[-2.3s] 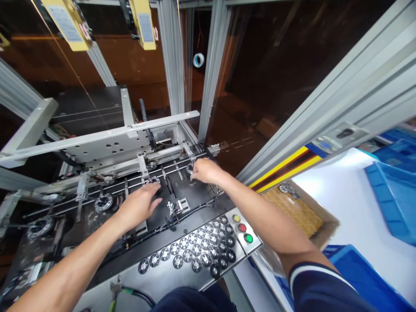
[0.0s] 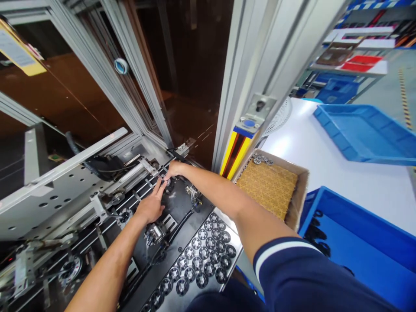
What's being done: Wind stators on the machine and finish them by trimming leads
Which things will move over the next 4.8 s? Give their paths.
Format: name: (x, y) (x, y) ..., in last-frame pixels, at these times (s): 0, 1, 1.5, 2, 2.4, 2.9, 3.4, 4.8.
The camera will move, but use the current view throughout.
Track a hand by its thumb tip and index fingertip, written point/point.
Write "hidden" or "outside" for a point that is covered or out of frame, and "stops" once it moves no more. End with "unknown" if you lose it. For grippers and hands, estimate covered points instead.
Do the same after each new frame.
left hand: (162, 205)/(167, 181) (174, 226)/(177, 205) unknown
right hand: (162, 174)/(166, 172) (246, 242)/(238, 231) (237, 246)/(234, 228) (237, 244)/(236, 225) (245, 306)/(247, 284) outside outside outside

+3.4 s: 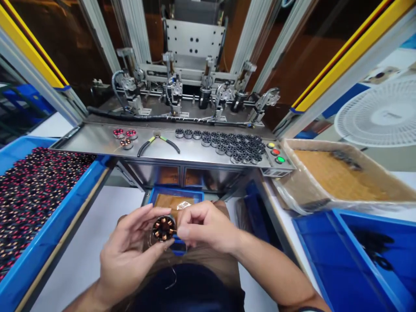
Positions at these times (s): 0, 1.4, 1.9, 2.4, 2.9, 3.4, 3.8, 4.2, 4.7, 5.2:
copper-wound stator: (164, 229) (178, 231) (182, 234) (180, 231) (179, 235) (179, 235) (178, 235) (178, 240) (176, 241) (179, 244)
left hand: (166, 238)/(149, 206) (179, 242)/(168, 203) (182, 243)/(180, 214) (186, 237)/(182, 214) (183, 241)/(180, 220) (184, 243)/(183, 220) (185, 243)/(183, 221) (182, 243)/(183, 222) (180, 246)/(182, 225) (185, 257)/(187, 229)
right hand: (180, 235)/(188, 237) (193, 261)/(198, 257) (194, 233)/(201, 239) (195, 236)/(200, 239) (202, 221)/(200, 229) (203, 226)/(202, 222) (196, 235)/(200, 241) (196, 237)/(197, 243) (195, 245)/(190, 243) (191, 264)/(192, 232)

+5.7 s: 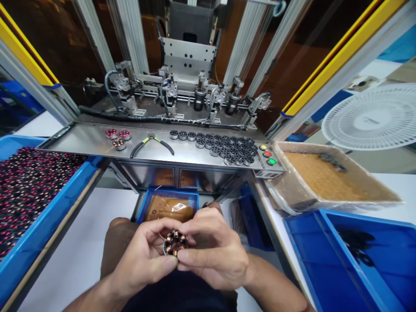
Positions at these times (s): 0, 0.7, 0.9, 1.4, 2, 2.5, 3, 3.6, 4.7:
copper-wound stator: (176, 244) (177, 239) (178, 234) (179, 226) (178, 233) (178, 234) (184, 240) (181, 240) (186, 235)
left hand: (179, 258)/(187, 231) (184, 251)/(173, 227) (188, 254)/(179, 212) (174, 235)/(184, 220) (164, 253)/(171, 218) (182, 257)/(173, 228) (184, 250)/(183, 229) (176, 250)/(179, 234) (184, 251)/(184, 230)
right hand: (183, 263)/(179, 258) (194, 240)/(189, 243) (193, 238)/(190, 240) (193, 232)/(191, 237) (192, 234)/(189, 237) (194, 229)/(193, 242) (193, 226)/(193, 239) (194, 225)/(194, 237) (198, 248)/(195, 239)

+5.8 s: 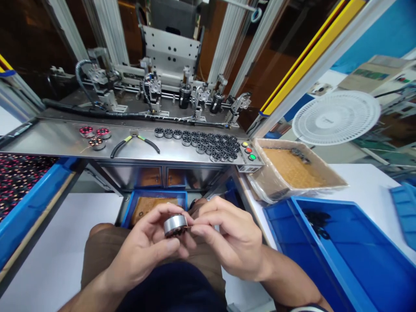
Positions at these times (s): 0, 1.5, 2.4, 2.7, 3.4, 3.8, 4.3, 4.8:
copper-wound stator: (176, 226) (167, 215) (171, 227) (170, 229) (132, 272) (84, 232) (77, 238) (119, 222)
green and black wire cutters: (135, 140) (135, 140) (135, 140) (135, 140) (135, 140) (131, 137) (166, 194) (176, 258)
left hand: (176, 243)/(179, 216) (170, 230)/(166, 209) (168, 238)/(171, 212) (172, 240)/(170, 220) (126, 281)/(137, 260) (85, 244)/(77, 220) (74, 242)/(73, 228) (113, 225)/(116, 209)
right hand: (196, 225)/(192, 230) (181, 230)/(171, 240) (183, 238)/(182, 234) (184, 232)/(186, 236) (164, 236)/(174, 240) (133, 142)/(138, 135) (181, 191)/(168, 187) (175, 288)/(166, 256)

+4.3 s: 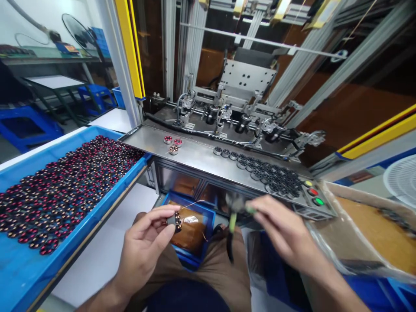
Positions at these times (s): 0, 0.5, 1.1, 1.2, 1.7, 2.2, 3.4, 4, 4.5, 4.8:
copper-wound stator: (174, 223) (196, 223) (202, 229) (203, 229) (205, 233) (205, 236) (203, 241) (205, 241) stops
green and black wire cutters: (237, 213) (225, 280) (222, 264) (223, 264) (224, 266) (224, 269) (234, 261) (233, 276) stops
left hand: (170, 225)/(173, 214) (193, 223)/(193, 210) (204, 237)/(203, 216) (204, 237)/(203, 217) (200, 239)/(205, 225) (198, 242)/(207, 234) (195, 246)/(206, 231) (191, 245)/(208, 236) (194, 247)/(212, 236) (193, 248)/(210, 235)
right hand: (253, 216)/(241, 208) outside/(216, 273) (224, 289)/(214, 244) (224, 287)/(214, 244) (226, 291)/(213, 254) (226, 291)/(215, 246) (240, 289)/(221, 251) outside/(217, 271) outside/(225, 300) outside/(227, 304)

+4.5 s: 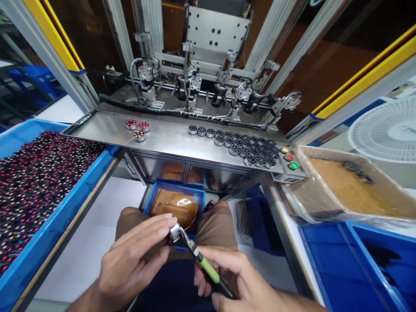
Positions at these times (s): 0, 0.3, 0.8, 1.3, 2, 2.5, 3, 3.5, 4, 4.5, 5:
copper-wound stator: (174, 233) (175, 234) (173, 231) (97, 244) outside outside hidden hidden hidden hidden hidden
copper-wound stator: (139, 135) (139, 135) (139, 135) (139, 135) (139, 135) (139, 135) (139, 135) (141, 134) (132, 159) (161, 229) (169, 225)
green and black wire cutters: (202, 262) (202, 263) (215, 240) (195, 172) (170, 129) (170, 131) stops
left hand: (163, 241)/(173, 229) (163, 242)/(171, 229) (163, 238)/(169, 224) (91, 253)/(100, 228) outside outside outside (141, 130)/(142, 126) (135, 166)/(113, 134) (163, 240)/(135, 202) (173, 235)/(155, 197)
right hand: (218, 301)/(196, 289) (220, 302)/(200, 291) (219, 268)/(208, 229) (193, 183)/(189, 169) (167, 134)/(174, 129) (167, 135)/(173, 129) (168, 136)/(173, 132) (168, 137)/(173, 132) (158, 153)/(160, 150) (220, 270)/(216, 259) (178, 287)/(175, 277)

